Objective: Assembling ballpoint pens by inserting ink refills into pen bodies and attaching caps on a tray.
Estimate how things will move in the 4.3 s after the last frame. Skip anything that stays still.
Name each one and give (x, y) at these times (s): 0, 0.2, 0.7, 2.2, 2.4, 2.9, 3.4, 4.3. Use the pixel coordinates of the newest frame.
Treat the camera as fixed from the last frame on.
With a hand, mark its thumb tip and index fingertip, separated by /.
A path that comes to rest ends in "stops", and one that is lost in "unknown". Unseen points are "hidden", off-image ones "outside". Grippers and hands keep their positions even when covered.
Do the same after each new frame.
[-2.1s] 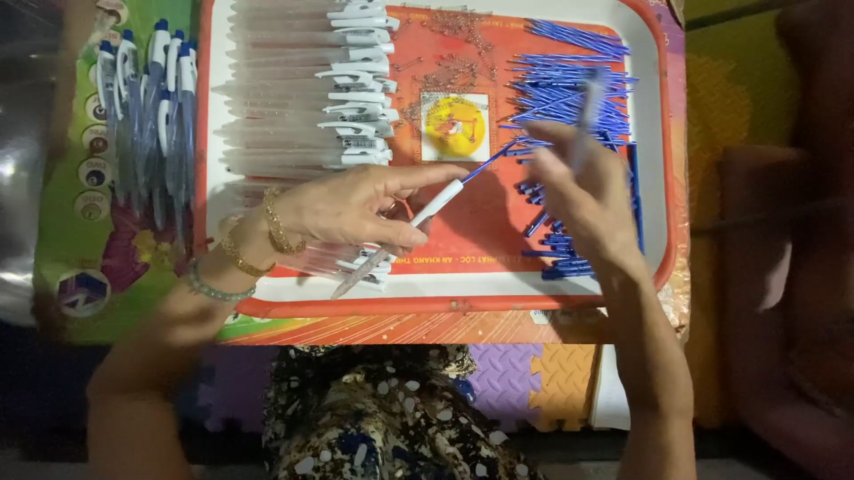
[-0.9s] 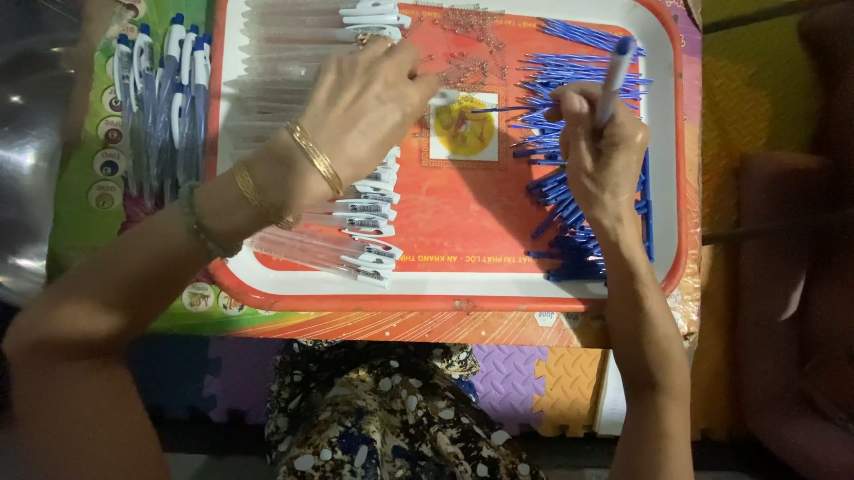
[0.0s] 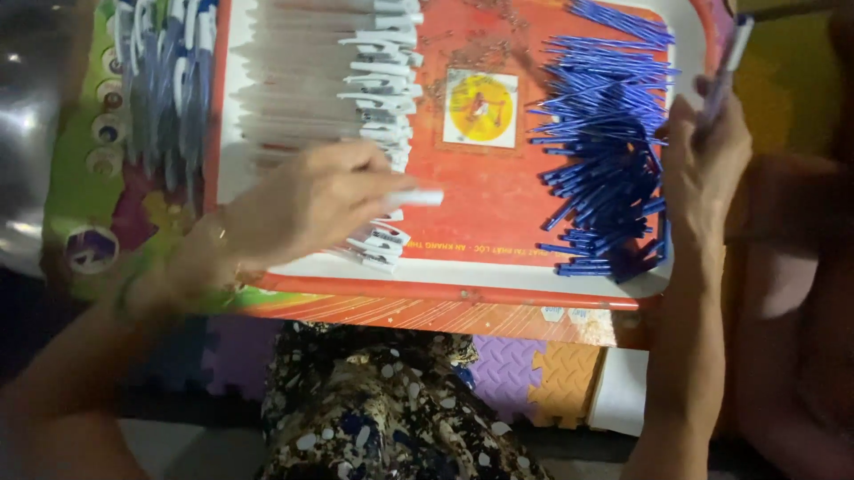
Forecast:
assembled blue and white pen: (721, 83) (719, 84) (724, 91) (743, 95) (746, 99) (589, 120) (571, 129) (549, 192)
clear pen barrel with white clip: (371, 203) (324, 250) (332, 259) hidden hidden hidden hidden hidden
clear pen barrel with white clip: hidden hidden hidden (83, 34) (129, 48) (427, 141) (430, 156) (428, 161)
blue pen push button: hidden hidden hidden hidden hidden (452, 47) (467, 69) (461, 66)
left hand: (394, 207)/(435, 185) (340, 276)/(364, 254) (341, 260)/(387, 256) (113, 80)/(92, 50) (173, 56)/(145, 49) (434, 151)/(456, 118) (436, 161)/(460, 129) (433, 170)/(451, 128)
right hand: (685, 105)/(699, 78) (678, 106)/(687, 78) (677, 110)/(670, 91) (702, 102)/(636, 139) (728, 96)/(663, 111) (490, 127)/(518, 119) (475, 130)/(499, 125) (452, 148)/(465, 153)

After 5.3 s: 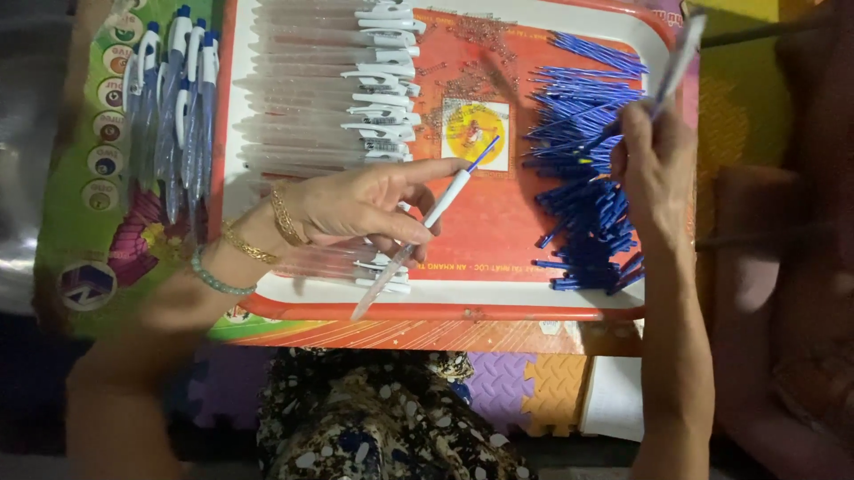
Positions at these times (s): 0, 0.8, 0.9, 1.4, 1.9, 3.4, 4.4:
assembled blue and white pen: (670, 80) (643, 75) (663, 74) (666, 85) (740, 148) (688, 189) (587, 156)
clear pen barrel with white clip: (411, 244) (400, 214) (392, 203) (438, 139) (443, 124) hidden hidden
clear pen barrel with white clip: hidden hidden hidden hidden hidden (134, 130) (434, 180)
blue ink refill: (480, 156) (529, 132) (546, 123) (531, 137) (611, 183) hidden hidden
left hand: (427, 239)/(467, 166) (428, 205)/(471, 171) (420, 194)/(450, 165) (455, 134)/(467, 129) (459, 127)/(455, 136) (141, 122)/(119, 132) (454, 183)/(473, 150)
right hand: (630, 109)/(618, 125) (593, 86)/(578, 108) (615, 83)/(598, 104) (607, 94)/(590, 111) (682, 148)/(661, 178) (644, 184)/(619, 187) (503, 148)/(523, 145)

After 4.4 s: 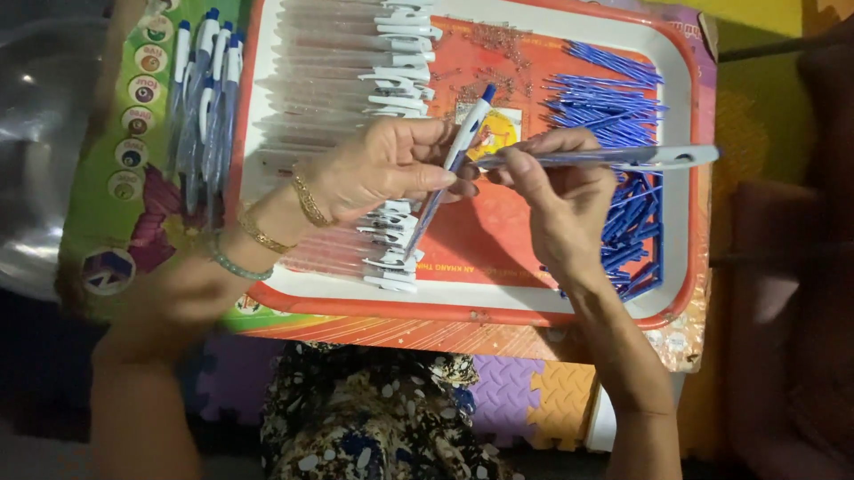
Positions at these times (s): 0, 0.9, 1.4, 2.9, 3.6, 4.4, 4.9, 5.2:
assembled blue and white pen: (598, 159) (583, 174) (576, 203) (690, 123) (691, 99) (685, 111) (761, 175) (752, 212)
clear pen barrel with white clip: (444, 179) (448, 179) (444, 186) (423, 245) (400, 218) (396, 129) hidden hidden
blue ink refill: hidden hidden hidden (500, 166) (558, 136) (551, 147) (614, 191) (632, 241)
left hand: (464, 182)/(484, 151) (462, 190)/(477, 150) (454, 189)/(467, 158) (435, 247)/(481, 175) (430, 214)/(456, 179) (414, 127)/(402, 147) (333, 180)/(333, 147) (205, 141)/(179, 90)
right hand: (514, 149)/(534, 147) (488, 158)/(510, 156) (477, 170)/(495, 170) (664, 145)/(678, 121) (634, 107)/(617, 116) (622, 122)/(603, 136) (696, 171)/(680, 187) (694, 218)/(680, 230)

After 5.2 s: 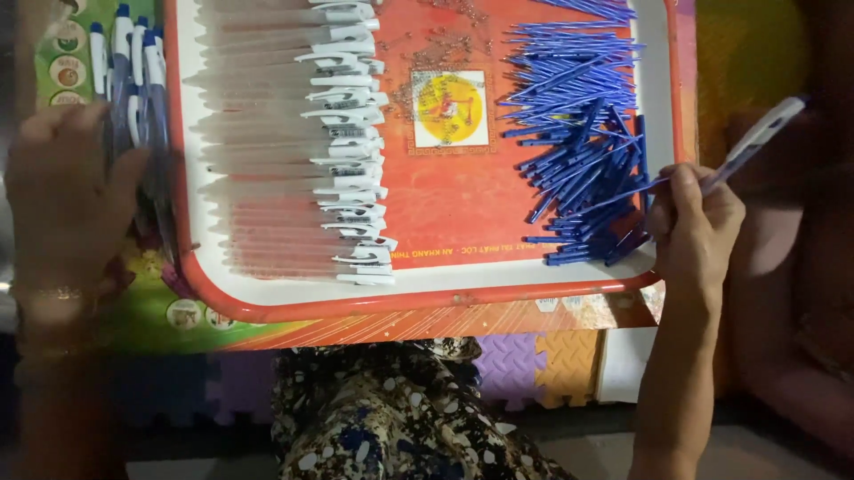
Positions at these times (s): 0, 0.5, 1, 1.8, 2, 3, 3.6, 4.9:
assembled blue and white pen: (741, 153) (725, 148) (697, 131) (683, 83) (605, 77) (539, 115) (526, 173) (672, 17)
clear pen barrel with white clip: hidden hidden hidden (257, 87) (371, 88) (399, 153) (395, 166) (387, 225)
blue pen push button: hidden hidden hidden hidden hidden (421, 60) (418, 74) (578, 76)
left hand: (145, 155)/(101, 103) (139, 143)/(117, 96) (132, 155)/(109, 117) (272, 145)/(276, 121) (366, 147)/(390, 124) (415, 166)/(420, 109) (410, 180)/(421, 122) (401, 234)/(433, 141)
right hand: (680, 166)/(666, 182) (680, 163)/(683, 141) (643, 153)/(631, 146) (633, 110)/(570, 130) (557, 77)/(509, 105) (441, 119)/(459, 114) (422, 156)/(434, 156) (622, 29)/(598, 61)

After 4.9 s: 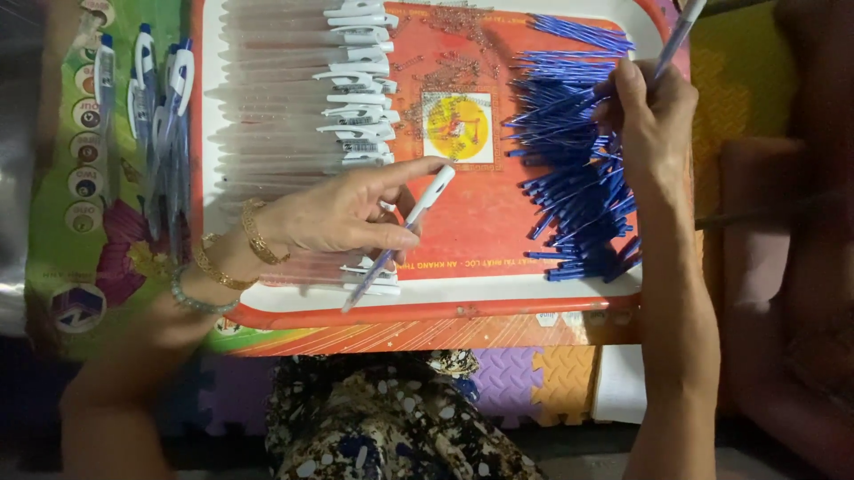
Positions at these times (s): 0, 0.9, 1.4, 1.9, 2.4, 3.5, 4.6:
assembled blue and white pen: (670, 51) (546, 114) (644, 89) (573, 148) (618, 136) (666, 83) (551, 156)
clear pen barrel with white clip: (398, 237) (420, 137) (363, 71) (303, 88) hidden hidden hidden
clear pen barrel with white clip: (167, 133) (167, 133) (167, 133) (167, 133) (167, 133) (174, 126) (386, 135)
blue ink refill: hidden (500, 150) (508, 102) (515, 111) (483, 129) hidden hidden
blue pen push button: hidden hidden hidden hidden hidden (201, 46) (385, 31)
left hand: (412, 246)/(444, 158) (480, 154)/(443, 140) (324, 36)/(322, 106) (315, 96)/(325, 75) (435, 146)/(442, 113) (164, 84)/(167, 98) (393, 151)/(411, 111)
right hand: (624, 59)/(601, 88) (500, 147)/(485, 152) (576, 114)/(565, 112) (609, 129)/(573, 111) (569, 116)/(559, 124) (642, 90)/(635, 72) (463, 152)/(468, 142)

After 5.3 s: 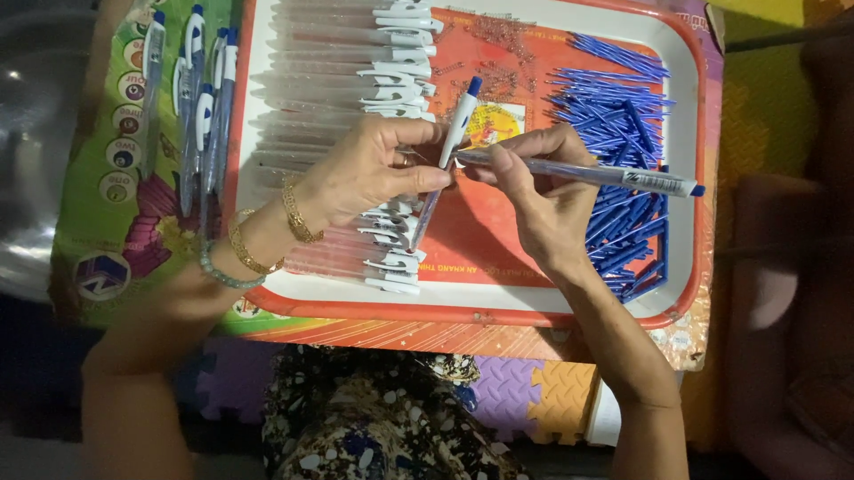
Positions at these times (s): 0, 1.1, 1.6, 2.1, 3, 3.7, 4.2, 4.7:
assembled blue and white pen: (580, 173) (573, 101) (700, 71) (675, 160) (736, 73) (767, 77) (752, 76) (735, 69)
clear pen barrel with white clip: (442, 169) (437, 221) (427, 244) (423, 244) (413, 214) (393, 89) outside outside
blue ink refill: hidden hidden (503, 160) (499, 159) (627, 91) (662, 80) (647, 75) (636, 94)
blue pen push button: (474, 85) (501, 152) (624, 96) hidden hidden hidden hidden hidden
left hand: (455, 185)/(465, 148) (448, 230)/(480, 179) (436, 248)/(482, 168) (433, 246)/(477, 165) (436, 205)/(465, 136) (431, 81)/(434, 58) (336, 1)/(339, 2) (182, 11)/outside
right hand: (497, 147)/(509, 153) (497, 146)/(488, 161) (685, 58)/(656, 80) (619, 160)/(600, 152) (680, 70)/(660, 89) (730, 64)/(708, 78) (713, 65)/(698, 79) (700, 79)/(700, 78)

